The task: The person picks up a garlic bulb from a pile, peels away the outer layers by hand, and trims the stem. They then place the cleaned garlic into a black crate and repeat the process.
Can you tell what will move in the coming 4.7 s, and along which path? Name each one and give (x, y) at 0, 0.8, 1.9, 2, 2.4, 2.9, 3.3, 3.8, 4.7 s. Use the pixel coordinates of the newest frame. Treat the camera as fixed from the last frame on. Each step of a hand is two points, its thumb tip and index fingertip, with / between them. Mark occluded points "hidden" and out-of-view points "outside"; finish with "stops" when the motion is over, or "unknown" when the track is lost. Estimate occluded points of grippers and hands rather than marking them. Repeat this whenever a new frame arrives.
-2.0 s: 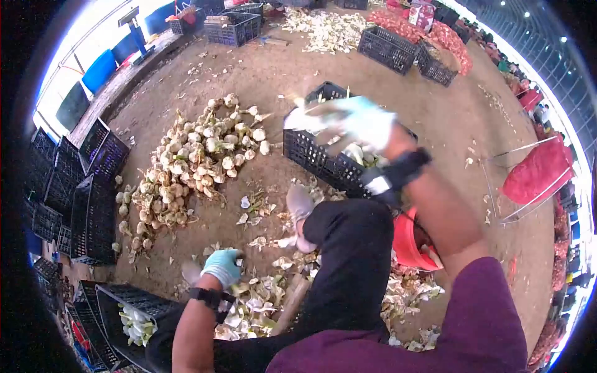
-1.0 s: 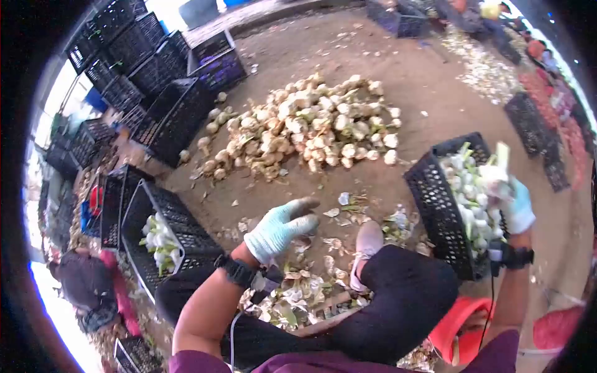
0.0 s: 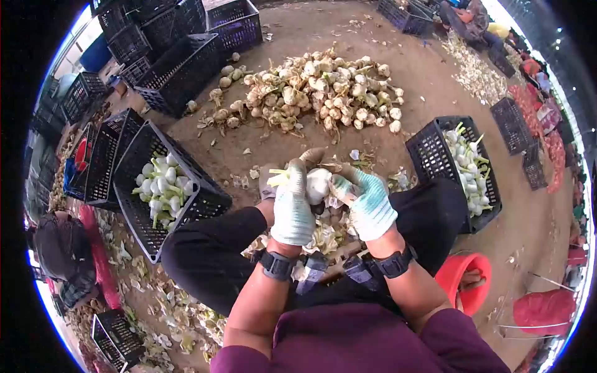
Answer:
white garlic bulb: (318, 185) (345, 170) hidden hidden hidden hidden hidden hidden hidden
garlic bulb with stem: hidden hidden hidden hidden (283, 132) (310, 183) (315, 210) (303, 205) (304, 212)
garlic bulb with stem: hidden hidden hidden hidden (292, 145) (295, 173) stops
left hand: (297, 160)/(322, 155) (327, 149)/(340, 151) (297, 124)/(281, 127) (294, 119)/(280, 126) (285, 142)/(281, 141) (317, 188)/(312, 172) (320, 222)/(312, 199) (291, 203)/(306, 193) (295, 201)/(298, 193)
right hand: (331, 179)/(325, 172) (355, 181)/(357, 171) (323, 193)/(323, 186) (323, 199)/(321, 193) (333, 190)/(332, 191) (316, 197)/(315, 186) (322, 208)/(322, 206) (328, 206)/(322, 197) (325, 212)/(322, 203)

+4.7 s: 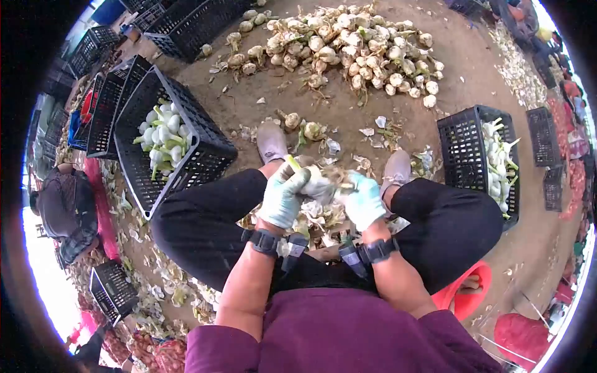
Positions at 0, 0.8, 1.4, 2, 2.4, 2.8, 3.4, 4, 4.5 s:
garlic bulb with stem: (315, 184) (318, 199) (310, 187) (317, 195) (311, 192) (317, 195) (310, 192) (319, 199) (313, 194)
left hand: (307, 172)/(312, 161) (316, 178)/(326, 169) (285, 159)/(303, 172) (313, 162)/(329, 168) (288, 154)/(313, 171) (305, 159)/(322, 179) (276, 153)/(317, 160) (306, 160)/(321, 187) (278, 155)/(307, 172)
right hand: (340, 188)/(339, 176) (328, 197)/(323, 184) (344, 196)/(343, 179) (333, 199)/(332, 181) (335, 195)/(333, 184) (330, 198)/(330, 177) (342, 192)/(338, 178) (338, 204)/(336, 188) (334, 204)/(331, 187)

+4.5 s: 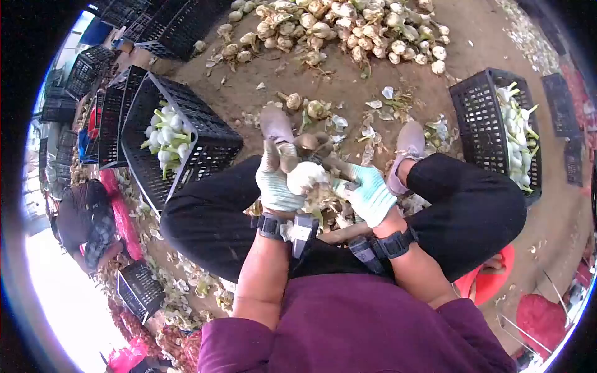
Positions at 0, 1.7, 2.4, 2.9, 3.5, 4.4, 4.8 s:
garlic bulb with stem: (306, 178) (329, 165) (327, 161) (509, 92) hidden hidden hidden
garlic bulb with stem: (317, 109) (317, 109) (317, 109) (316, 106) (355, 142) (316, 154) (307, 155)
left hand: (265, 141)/(297, 156) (307, 132)/(324, 149) (299, 130)/(337, 136) (320, 115)/(311, 103) (363, 156)/(353, 121) (309, 151)/(316, 140) (294, 151)/(301, 137)
right hand: (334, 185)/(331, 167) (353, 141)/(352, 137) (345, 152)/(344, 139) (482, 112)/(472, 99) (360, 135)/(361, 129) (347, 156)/(344, 145) (348, 162)/(341, 154)

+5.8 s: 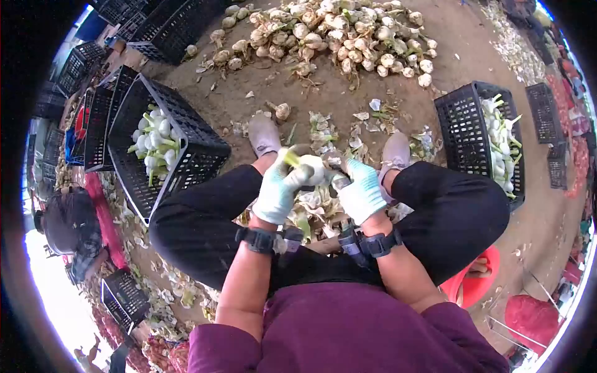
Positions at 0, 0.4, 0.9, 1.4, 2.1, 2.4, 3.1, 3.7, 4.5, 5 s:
garlic bulb with stem: (311, 171) (277, 174) (278, 166) (488, 104) hidden hidden hidden hidden hidden hidden
garlic bulb with stem: (282, 111) (282, 111) (282, 111) (283, 111) (332, 163) (320, 169) (317, 178) (311, 173) (316, 170) (316, 174)
left hand: (306, 164)/(309, 152) (246, 150)/(274, 151) (247, 139)/(278, 140) (296, 116)/(280, 102) (344, 167)/(340, 138) (334, 178)/(327, 153) (327, 191)/(324, 160) (320, 188)/(316, 154) (319, 177)/(308, 156) (310, 188)/(315, 154)
right hand: (335, 177)/(329, 161) (335, 171)/(338, 152) (323, 187)/(333, 162) (473, 132)/(464, 115) (343, 150)/(346, 151) (339, 164)/(340, 160) (333, 178)/(334, 174) (324, 179)/(323, 166) (336, 166)/(334, 160) (350, 160)/(351, 148)

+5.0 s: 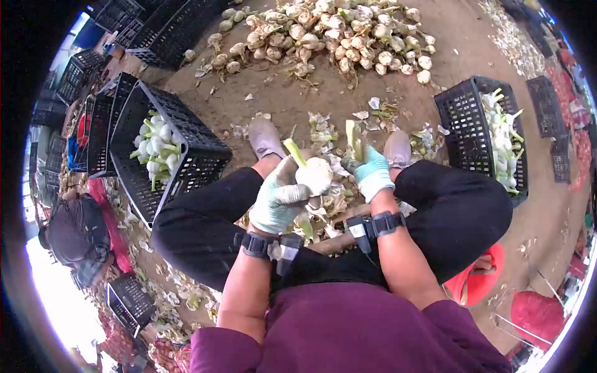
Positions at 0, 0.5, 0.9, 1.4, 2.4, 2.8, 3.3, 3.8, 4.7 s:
garlic bulb with stem: (314, 175) (308, 173) (310, 168) (298, 170) hidden hidden hidden hidden hidden
garlic bulb with stem: (301, 69) (301, 69) (301, 69) (301, 69) (301, 69) (323, 79) (335, 154) (287, 165) (288, 174)
left hand: (307, 190)/(312, 156) (301, 184)/(306, 155) (301, 158)/(306, 149) (268, 142)/(295, 145) (296, 95)/(296, 91) (321, 77)/(322, 75) (341, 165)/(337, 132) (291, 177)/(294, 151) (263, 170)/(282, 157)
right hand: (349, 160)/(350, 149) (335, 174)/(332, 164) (341, 171)/(344, 167) (330, 174)/(317, 152) (430, 134)/(427, 131) (374, 131)/(374, 128) (341, 148)/(342, 151) (323, 168)/(314, 158) (313, 174)/(305, 160)

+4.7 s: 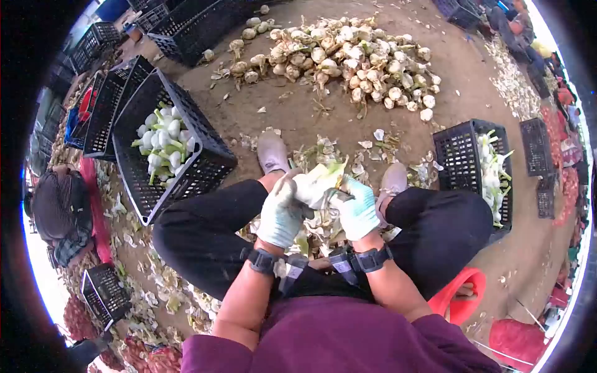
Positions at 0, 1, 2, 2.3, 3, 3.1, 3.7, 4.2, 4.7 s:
garlic bulb with stem: (310, 189) (306, 200) (307, 193) (465, 149) hidden hidden hidden hidden hidden
garlic bulb with stem: hidden hidden hidden hidden (356, 89) (354, 99) (334, 181) (313, 194) (314, 184)
left hand: (288, 182)/(303, 173) (302, 184)/(310, 181) (284, 161)/(316, 160) (335, 144)/(338, 139) (364, 97)/(348, 82) (362, 103)/(351, 95) (344, 192)/(336, 164) (310, 196)/(315, 178) (295, 185)/(301, 174)
right hand: (333, 192)/(327, 178) (327, 199)/(321, 188) (324, 204)/(324, 172) (457, 167)/(453, 145) (400, 159)/(394, 157) (398, 163)/(394, 159) (350, 178)/(350, 174) (333, 190)/(331, 183) (335, 199)/(330, 190)

